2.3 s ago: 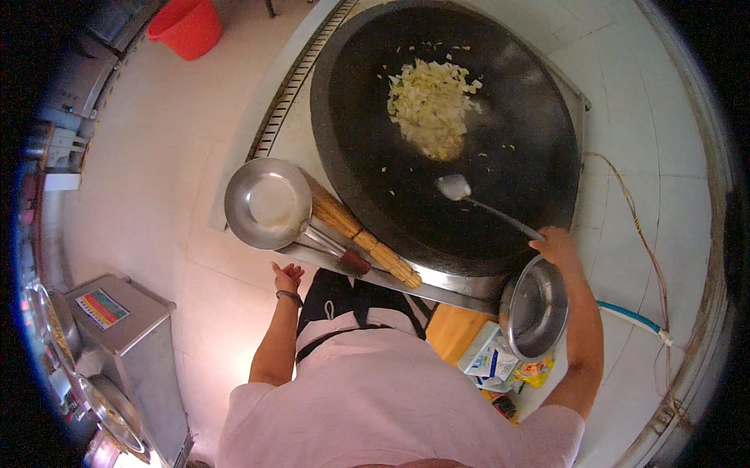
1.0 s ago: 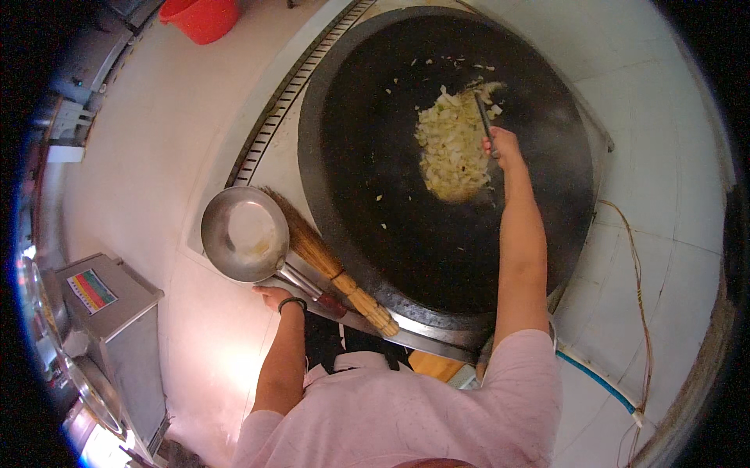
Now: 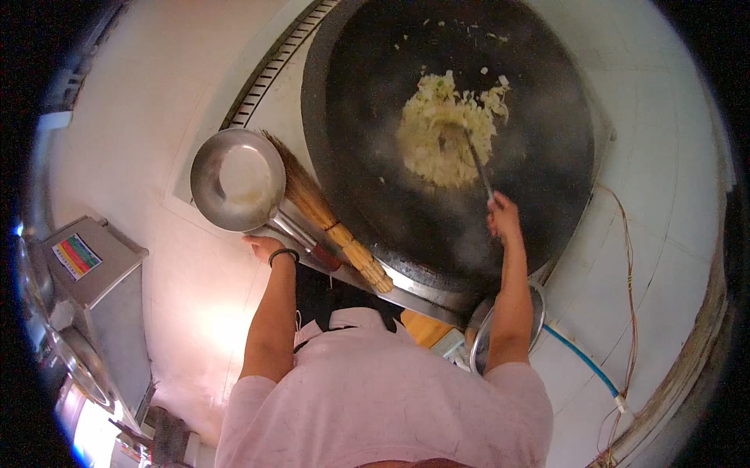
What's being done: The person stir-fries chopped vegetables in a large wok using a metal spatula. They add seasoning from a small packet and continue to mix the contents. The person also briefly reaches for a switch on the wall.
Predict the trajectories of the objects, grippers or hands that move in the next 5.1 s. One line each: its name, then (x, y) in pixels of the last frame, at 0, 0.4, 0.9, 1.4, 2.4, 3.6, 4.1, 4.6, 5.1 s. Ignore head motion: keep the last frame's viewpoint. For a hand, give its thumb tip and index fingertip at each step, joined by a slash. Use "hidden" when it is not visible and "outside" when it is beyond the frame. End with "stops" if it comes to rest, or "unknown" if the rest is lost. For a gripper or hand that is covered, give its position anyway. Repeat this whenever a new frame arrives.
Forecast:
long metal spatula: (473, 158) (464, 168) (427, 219) stops
white seasoning packet with red stripe: (457, 364) (457, 364) (457, 364) (457, 364) (457, 364) (457, 364) (460, 356) (465, 380) (465, 435)
left hand: (244, 234)/(258, 237) (240, 226)/(256, 229) (253, 204)/(259, 215) (305, 279)/(294, 271) (278, 311)/(270, 310) (250, 302)/(243, 305) (234, 293)/(225, 291) (261, 299)/(254, 301) (290, 283)/(284, 281)
right hand: (491, 202)/(494, 194) (464, 211)/(472, 202) (400, 300)/(415, 290) (391, 408)/(393, 404) (453, 378)/(452, 376) (472, 358)/(466, 356) (460, 349)/(453, 348) (463, 370)/(469, 366) (462, 420)/(465, 418)

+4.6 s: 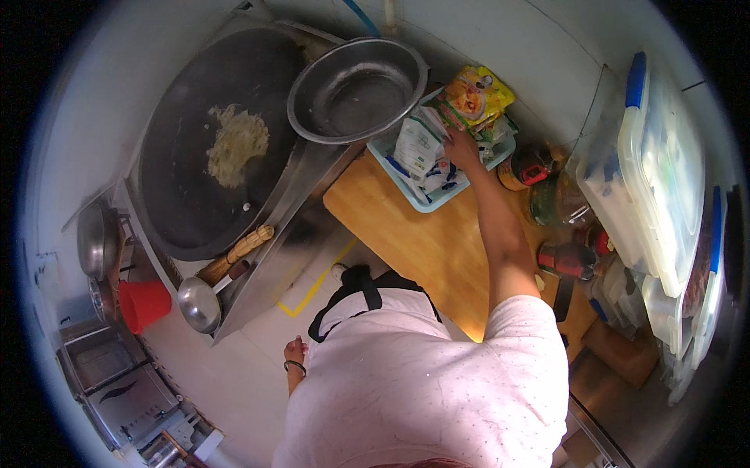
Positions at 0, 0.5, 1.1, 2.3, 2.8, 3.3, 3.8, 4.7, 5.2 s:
white seasoning packet with red stripe: (421, 142) (443, 151) (175, 258) (158, 103) (163, 100) (157, 115) (164, 98) (258, 36) (479, 129)
left hand: (299, 335)/(301, 342) (285, 306)/(286, 310) (256, 274)/(254, 235) (303, 343)/(314, 347) (295, 345)/(306, 348) (298, 343)/(309, 346) (309, 347)/(321, 348) (292, 343)/(299, 350) (276, 329)/(281, 336)
right hand: (446, 139)/(449, 130) (476, 150)/(481, 143) (224, 184)/(229, 169) (154, 85)/(175, 67) (154, 85)/(178, 69) (146, 103)/(167, 86) (149, 93)/(169, 75) (282, 32)/(297, 39) (497, 144)/(498, 146)

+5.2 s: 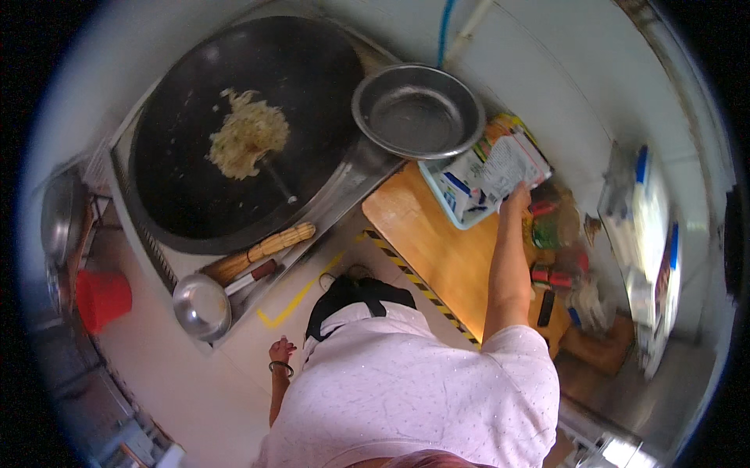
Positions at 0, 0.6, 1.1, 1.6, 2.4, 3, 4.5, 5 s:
white seasoning packet with red stripe: (513, 167) (489, 192) stops
small stove control knob: hidden hidden hidden (174, 256) (161, 238) hidden hidden hidden
left hand: (283, 335)/(287, 342) (278, 379)/(283, 384) (192, 325)/(196, 322) (174, 260)/(174, 255) (161, 241)/(160, 233) (200, 351)/(201, 351) (297, 199)/(302, 210) (439, 114)/(435, 127)
right hand: (523, 181)/(520, 182) (487, 217)/(491, 217) (343, 312)/(345, 311) (280, 349)/(285, 345) (242, 398)/(252, 392) (326, 392)/(325, 389) unknown

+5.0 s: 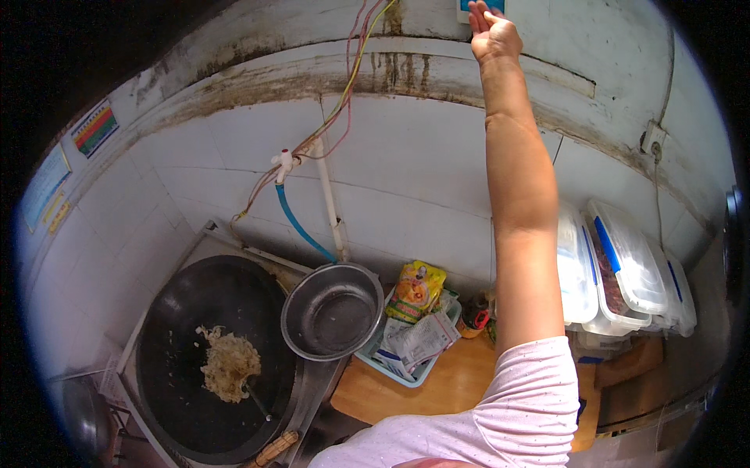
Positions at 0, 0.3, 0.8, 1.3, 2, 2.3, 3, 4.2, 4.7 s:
long metal spatula: (257, 401) (257, 401) (257, 401) (257, 401) (257, 401) (257, 401) (248, 387) (225, 356) (233, 378)
left hand: (326, 325)/(334, 333) (340, 301)/(345, 309) (345, 298)/(349, 306) (334, 325)/(340, 331) outside outside outside outside outside
right hand: (490, 15)/(488, 7) (496, 19)/(492, 12) (486, 24)/(488, 17) outside unknown

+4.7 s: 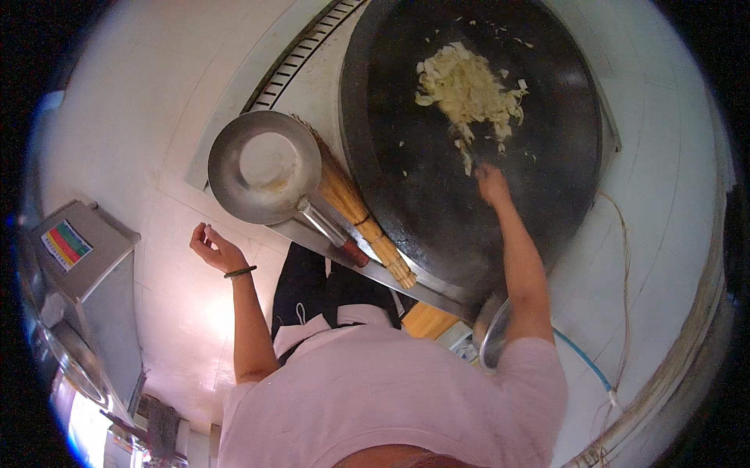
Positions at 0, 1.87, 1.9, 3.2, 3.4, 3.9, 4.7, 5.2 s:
long metal spatula: (471, 154) (513, 130) (510, 126) (506, 116) (512, 186) (500, 144) (470, 187) (470, 138)
left hand: (206, 228)/(201, 225) (334, 249)/(336, 246) (341, 251)/(344, 246) (496, 221)/(509, 188) (434, 247)/(439, 222) (423, 232)/(426, 213) (396, 228)/(395, 219) (436, 213)/(440, 199)
right hand: (485, 173)/(490, 165) (509, 149)/(513, 144) (513, 149)/(515, 145) (539, 155)/(540, 145) (540, 218)/(544, 207) (523, 190)/(526, 174) (498, 211)/(497, 198) (482, 172)/(484, 157)

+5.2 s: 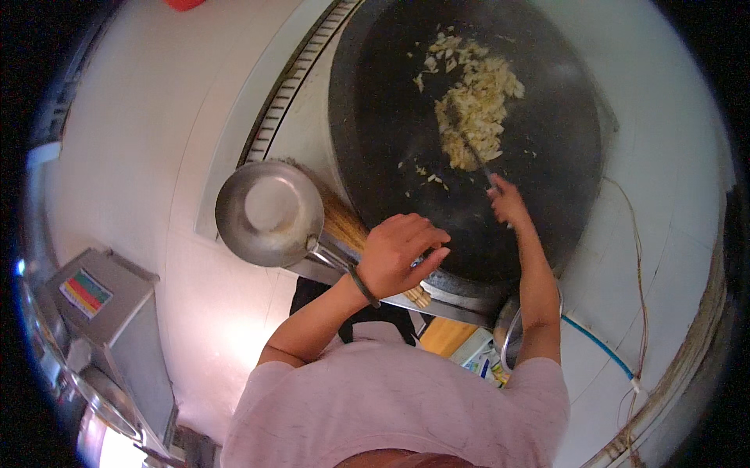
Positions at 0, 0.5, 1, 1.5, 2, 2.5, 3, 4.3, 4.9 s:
long metal spatula: (476, 154) (510, 122) (517, 155) (559, 168) (551, 187) (518, 143) (502, 143) (483, 202) (477, 219)
left hand: (442, 251)/(446, 238) (410, 240)/(414, 230) (421, 244)/(423, 238) (411, 256)/(412, 252) (427, 263)/(429, 255) (415, 270)/(417, 263) (402, 276)/(404, 269) (416, 277)/(415, 272) (430, 277)/(432, 271)
right hand: (490, 189)/(491, 173) (509, 151)/(513, 138) (522, 180)/(523, 171) (569, 190)/(572, 190) (570, 208)/(574, 202) (547, 183)/(552, 174) (518, 177)/(523, 166) (516, 225)/(515, 210) (514, 250)/(511, 232)

